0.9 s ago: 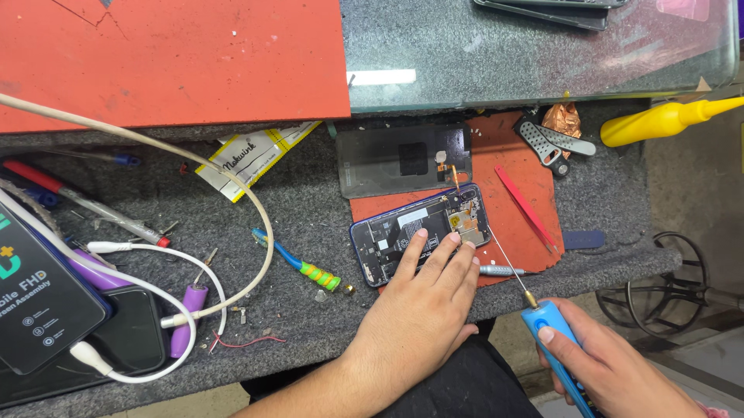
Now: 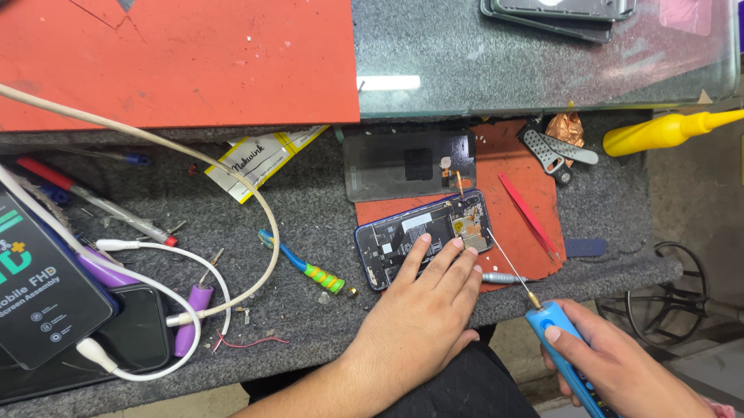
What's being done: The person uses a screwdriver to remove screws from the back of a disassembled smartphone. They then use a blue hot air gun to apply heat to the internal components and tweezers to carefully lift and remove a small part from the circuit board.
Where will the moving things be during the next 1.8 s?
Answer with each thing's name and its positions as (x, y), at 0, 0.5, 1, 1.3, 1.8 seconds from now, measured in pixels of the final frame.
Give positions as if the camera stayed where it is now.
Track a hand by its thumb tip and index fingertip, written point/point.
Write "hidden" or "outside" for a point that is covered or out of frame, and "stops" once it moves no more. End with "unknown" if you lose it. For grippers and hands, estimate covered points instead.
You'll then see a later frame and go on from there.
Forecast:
blue electric tool with thin metal rod: (563, 345) (557, 324) (527, 343) (506, 339) (509, 294)
left hand: (473, 343)/(474, 269) outside/(517, 398) outside (387, 291)/(367, 221) (392, 291)/(362, 199)
right hand: (551, 331)/(545, 330) (556, 340)/(539, 295) (535, 346)/(507, 323) (510, 338)/(486, 323) (502, 320)/(491, 273)

